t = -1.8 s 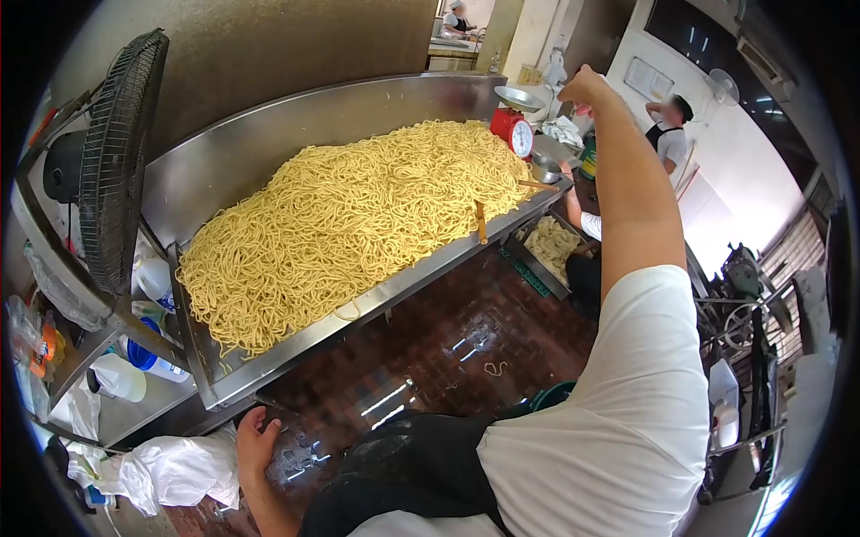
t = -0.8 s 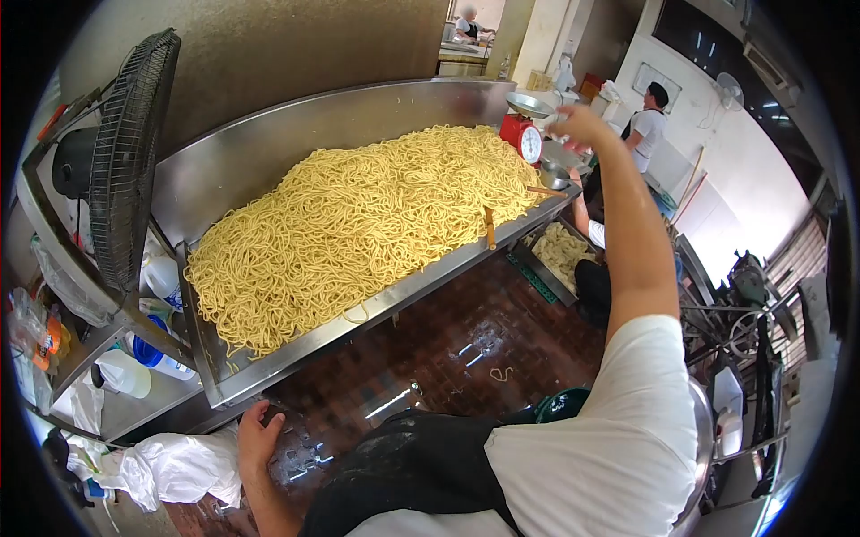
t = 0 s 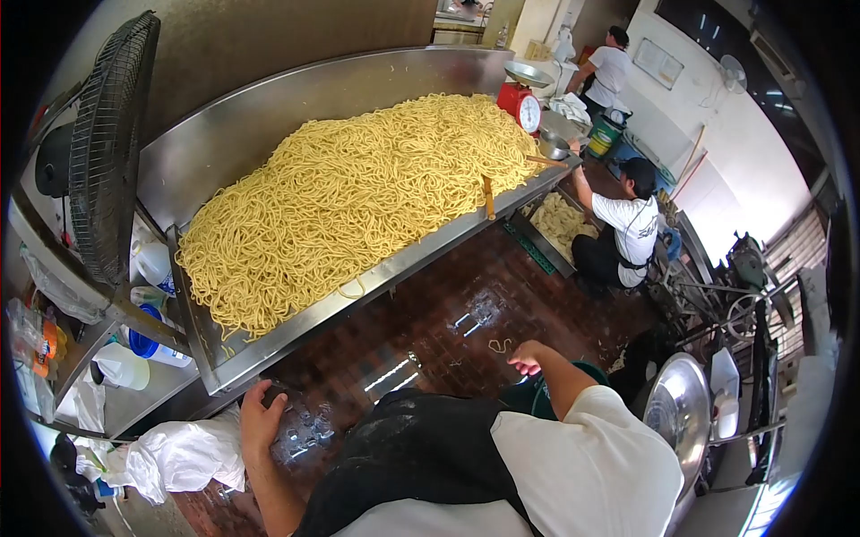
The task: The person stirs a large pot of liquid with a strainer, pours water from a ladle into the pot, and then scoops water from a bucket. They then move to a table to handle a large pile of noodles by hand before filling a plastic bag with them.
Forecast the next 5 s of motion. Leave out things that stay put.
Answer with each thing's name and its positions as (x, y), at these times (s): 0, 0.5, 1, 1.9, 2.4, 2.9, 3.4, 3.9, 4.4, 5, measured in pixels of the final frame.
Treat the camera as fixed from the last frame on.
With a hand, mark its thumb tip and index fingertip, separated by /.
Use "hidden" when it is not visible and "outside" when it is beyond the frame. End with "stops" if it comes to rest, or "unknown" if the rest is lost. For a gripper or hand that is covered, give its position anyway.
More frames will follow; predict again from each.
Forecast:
left hand: (282, 399)/(268, 383) (284, 388)/(271, 373) (304, 328)/(294, 308) (279, 367)/(265, 352) (276, 370)/(261, 355) (265, 384)/(250, 369) (262, 381)/(247, 366) (232, 376)/(222, 361) (237, 358)/(225, 347) (252, 367)/(238, 359)
right hand: (506, 363)/(513, 366) (503, 356)/(513, 362) (530, 430)/(527, 437) (537, 377)/(539, 381) (530, 368)/(533, 373) (520, 364)/(523, 368) (525, 358)/(529, 360) (536, 378)/(539, 382) (485, 305)/(485, 311) (351, 296)/(352, 281)

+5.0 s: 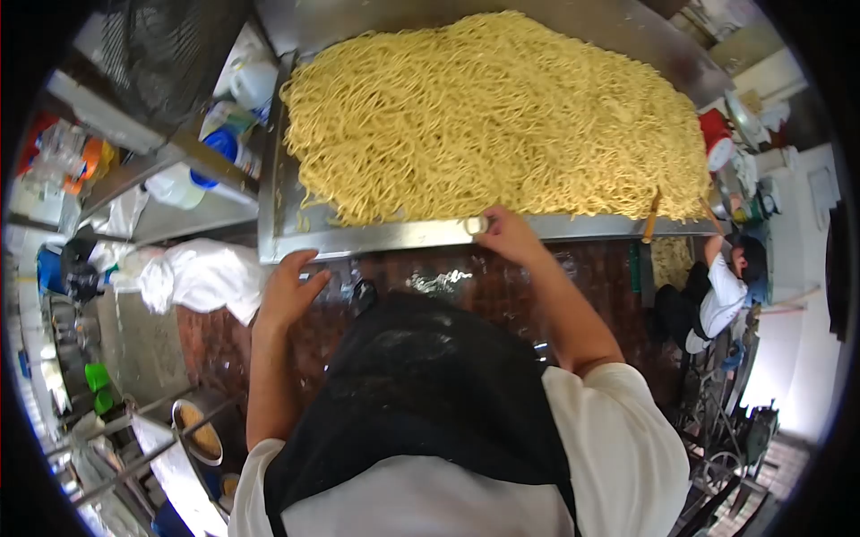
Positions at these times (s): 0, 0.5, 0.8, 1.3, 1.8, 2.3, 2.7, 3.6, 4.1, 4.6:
left hand: (327, 275)/(313, 254) (294, 239)/(288, 218) (280, 230)/(277, 208) (287, 197)/(287, 171) (274, 238)/(272, 218) (264, 265)/(258, 247) (259, 265)/(255, 251) (282, 214)/(286, 193) (276, 219)/(279, 199) (273, 220)/(277, 199)
right hand: (479, 240)/(486, 220) (472, 213)/(481, 209) (637, 270)/(653, 279) (673, 442)/(659, 448) (501, 175)/(510, 164) (350, 146)/(351, 124) (359, 154)/(362, 119) (634, 473)/(619, 477) (664, 344)/(653, 357) (662, 404)/(650, 412)

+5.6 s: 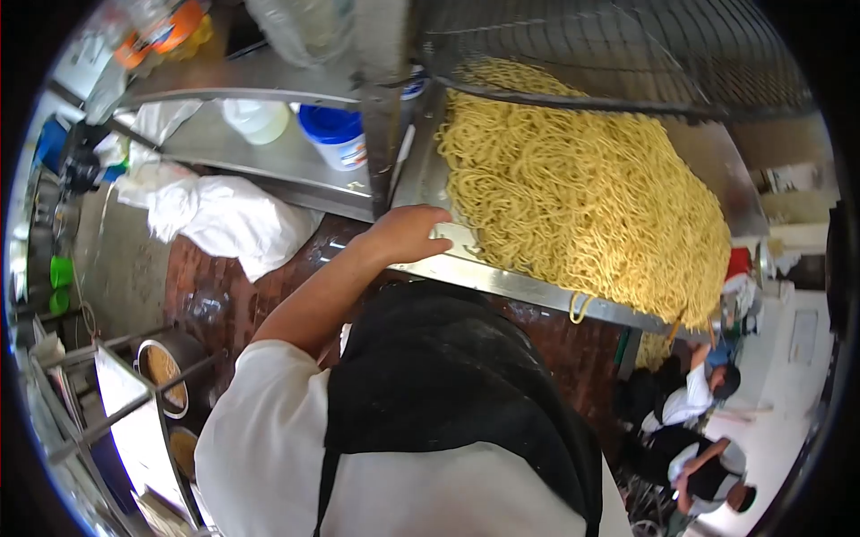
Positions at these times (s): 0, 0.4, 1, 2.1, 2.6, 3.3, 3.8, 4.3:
left hand: (447, 241)/(445, 217) (445, 245)/(446, 220) (454, 244)/(455, 219) (413, 244)/(405, 214) (434, 253)/(421, 223) (465, 257)/(452, 225) (494, 252)/(480, 223) (535, 244)/(524, 213)
right hand: (641, 442)/(632, 447) (642, 451)/(634, 456) (619, 501)/(611, 504) (613, 250)/(615, 242) (611, 219)/(612, 212) (611, 216)/(610, 208) (627, 219)/(625, 213) (639, 228)/(639, 217)

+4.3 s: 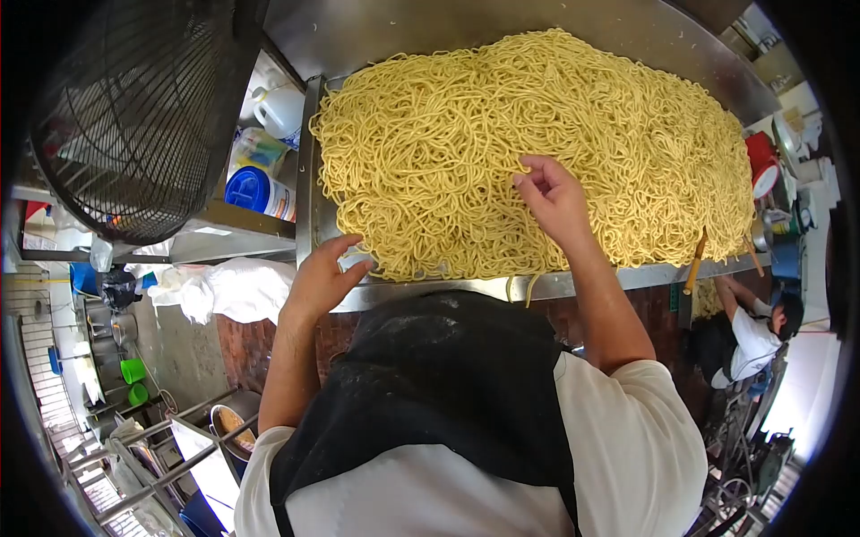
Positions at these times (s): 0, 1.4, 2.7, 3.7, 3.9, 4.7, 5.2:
left hand: (367, 264)/(356, 237) (592, 307)/(599, 288) (571, 444)/(555, 442) (605, 536)/outside outside outside outside/(582, 536)
right hand: (518, 182)/(522, 166) (618, 413)/(623, 405) (600, 333)/(582, 328) (589, 480)/(575, 478) (588, 491)/(575, 491) (596, 493)/(582, 494) (602, 479)/(588, 479)

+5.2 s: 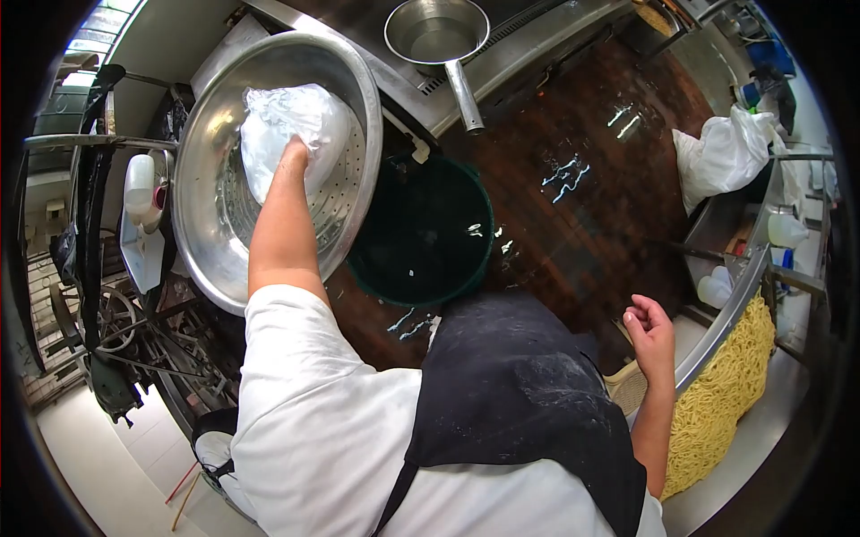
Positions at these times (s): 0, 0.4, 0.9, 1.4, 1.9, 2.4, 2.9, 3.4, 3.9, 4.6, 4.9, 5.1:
translucent plastic bag with blue print: (293, 132) (286, 136) (194, 133) (208, 154) (556, 217) (578, 204) (639, 189) (628, 216) (617, 232) (601, 192) (619, 177) (639, 179)
translucent plastic bag with blue print: (293, 132) (286, 136) (195, 132) (210, 150) (515, 209) (524, 190) (388, 168) (303, 173) (287, 152) stops
left hand: (314, 132)/(316, 137) (255, 138)/(255, 137) (166, 174)/(159, 171) (238, 147)/(239, 121) (502, 192)/(499, 148) (452, 159)/(473, 140) (276, 144)/(299, 128) (235, 198)/(237, 201) (447, 192)/(456, 152) (557, 65)/(574, 57) (558, 60)/(582, 39) (564, 55)/(586, 69)
right hand: (629, 315)/(635, 298) (633, 311)/(637, 294) (624, 302)/(628, 283) (580, 270)/(577, 237) (627, 193)/(608, 181) (648, 185)/(634, 185) (733, 204)/(716, 193) (708, 218)/(703, 195) (662, 243)/(651, 202) (691, 241)/(685, 234) (717, 240)/(710, 229) (727, 245)/(720, 233)

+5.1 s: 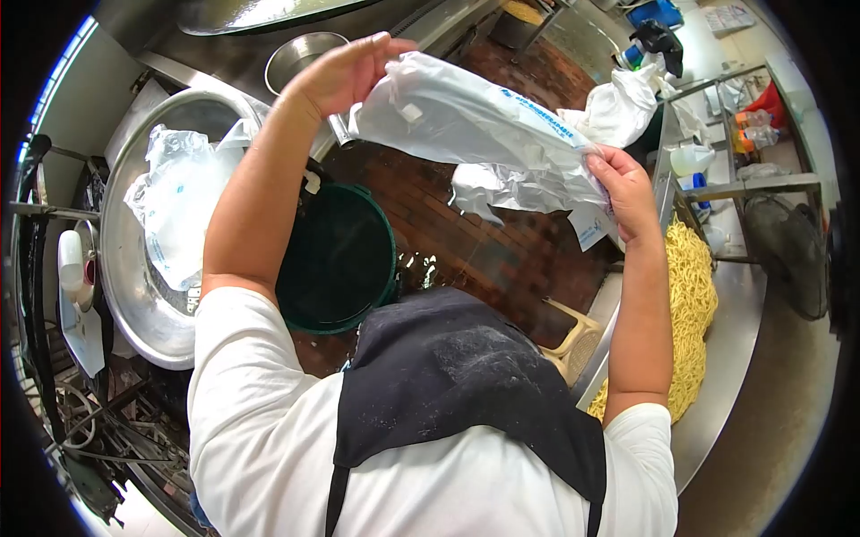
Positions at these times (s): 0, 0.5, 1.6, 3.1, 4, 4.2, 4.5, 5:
translucent plastic bag with blue print: (484, 132) (459, 176) (484, 213) (690, 300) (717, 300) (704, 293) (711, 310) (702, 337)
left hand: (392, 52)/(419, 59) (455, 130)/(467, 144) (489, 171)/(509, 182) (695, 274)/(685, 296) (711, 272)/(710, 280) (721, 287)/(717, 293) (692, 265)/(687, 266) (691, 291)/(683, 295)
right hand: (592, 158)/(583, 152) (601, 362)/(606, 352) (545, 438)/(557, 422) (699, 343)/(693, 342) (744, 341)/(738, 351) (739, 301)/(750, 310) (738, 337)/(739, 340) (728, 375)/(723, 377)

